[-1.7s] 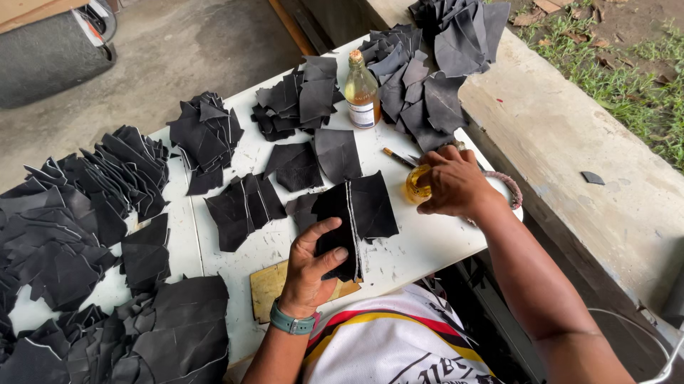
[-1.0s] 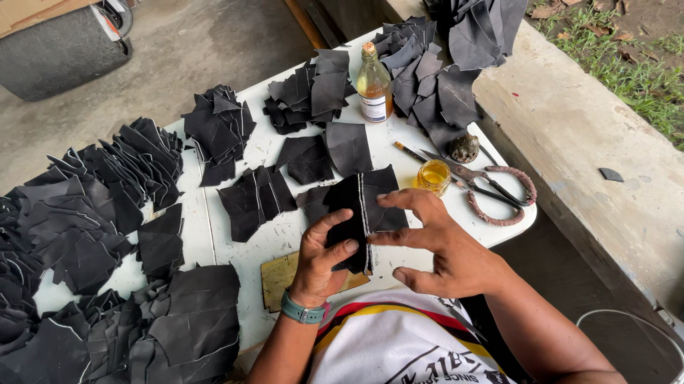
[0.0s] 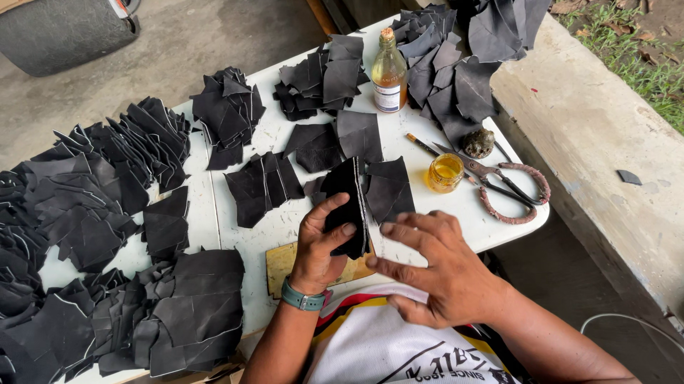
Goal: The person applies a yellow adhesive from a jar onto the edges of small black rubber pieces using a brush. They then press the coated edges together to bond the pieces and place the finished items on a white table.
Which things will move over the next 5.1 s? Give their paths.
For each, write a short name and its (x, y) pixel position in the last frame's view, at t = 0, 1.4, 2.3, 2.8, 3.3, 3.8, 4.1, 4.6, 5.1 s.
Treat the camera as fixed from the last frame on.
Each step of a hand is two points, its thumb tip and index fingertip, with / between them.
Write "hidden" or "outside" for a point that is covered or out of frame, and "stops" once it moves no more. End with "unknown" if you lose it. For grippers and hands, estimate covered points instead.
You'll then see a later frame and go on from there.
stack of wide black rubber pieces: (346, 207) (355, 233) (349, 217) (348, 223) (295, 217) (210, 212) (272, 222) (371, 183) (400, 176)
left hand: (350, 228)/(347, 198) (351, 255)/(351, 220) (350, 239)/(347, 206) (347, 246)/(345, 210) (298, 236)/(286, 201) (220, 223)/(197, 197) (288, 230)/(273, 203) (278, 169)/(263, 159) (287, 177)/(276, 170)
right hand: (390, 296)/(370, 263) (389, 256)/(373, 218) (384, 313)/(365, 280) (382, 266)/(366, 228) (401, 185)/(397, 141) (366, 253)/(361, 198) (350, 225)/(361, 160) (374, 194)/(385, 132) (403, 182)/(424, 122)

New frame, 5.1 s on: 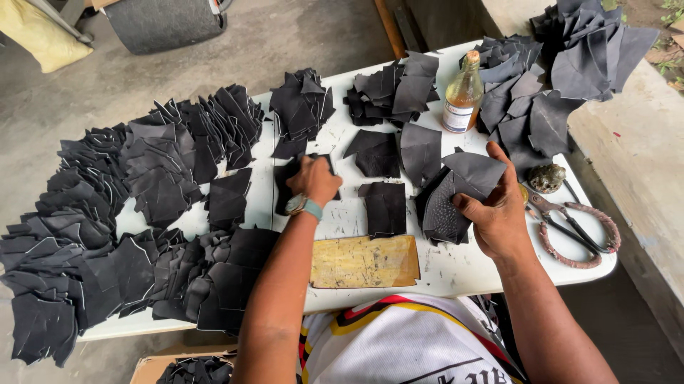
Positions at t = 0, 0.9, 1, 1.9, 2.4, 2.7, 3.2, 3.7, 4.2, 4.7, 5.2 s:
stack of wide black rubber pieces: (457, 194) (440, 205) stops
stack of long black rubber pieces: (305, 188) (305, 188) (305, 188) (305, 188) (253, 187) (226, 192) (382, 207) (394, 236) (379, 223) (374, 225) (368, 219)
left hand: (336, 179)/(326, 172) (327, 166)/(319, 158) (320, 159)/(308, 148) (255, 178)/(248, 178) (263, 199)/(256, 197) (237, 187)/(232, 185) (396, 236)/(389, 237) (403, 247)/(384, 218) (366, 205)/(353, 191) (353, 197)/(345, 195) (340, 191)/(334, 193)
right hand: (457, 201)/(487, 145) (420, 215)/(458, 150) (439, 213)/(476, 153) (448, 221)/(472, 168) (446, 222)/(467, 171) (444, 222)/(466, 175) (404, 221)/(440, 171) (407, 223)/(438, 167) (406, 240)/(422, 186) (404, 239)/(424, 186) (399, 239)/(414, 185)

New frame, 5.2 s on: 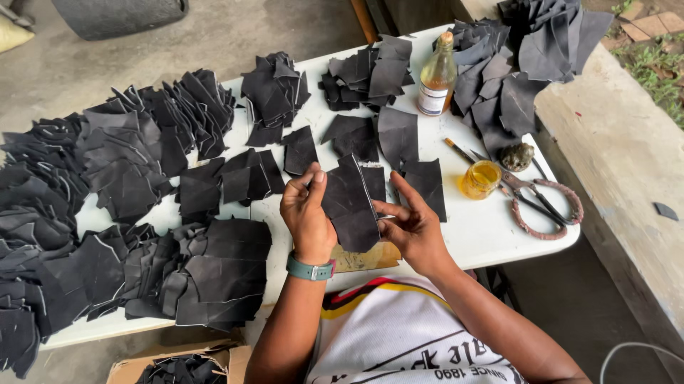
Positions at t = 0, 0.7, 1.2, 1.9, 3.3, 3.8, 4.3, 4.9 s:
stack of long black rubber pieces: (349, 204) (352, 199) (352, 202) (381, 227) (369, 228) (375, 228) (385, 236) (381, 233)
left hand: (319, 179)/(314, 181) (351, 201)/(336, 178) (353, 203)/(338, 179) (388, 242)/(388, 207) (375, 234)/(382, 205) (380, 235)/(386, 197) (389, 241)/(395, 203) (382, 238)/(386, 200)
right hand: (380, 224)/(394, 171) (387, 244)/(417, 184) (394, 235)/(412, 191) (399, 198)/(426, 154) (477, 207)/(472, 178) (482, 212)/(479, 183) (444, 232)/(425, 185) (431, 244)/(416, 204)

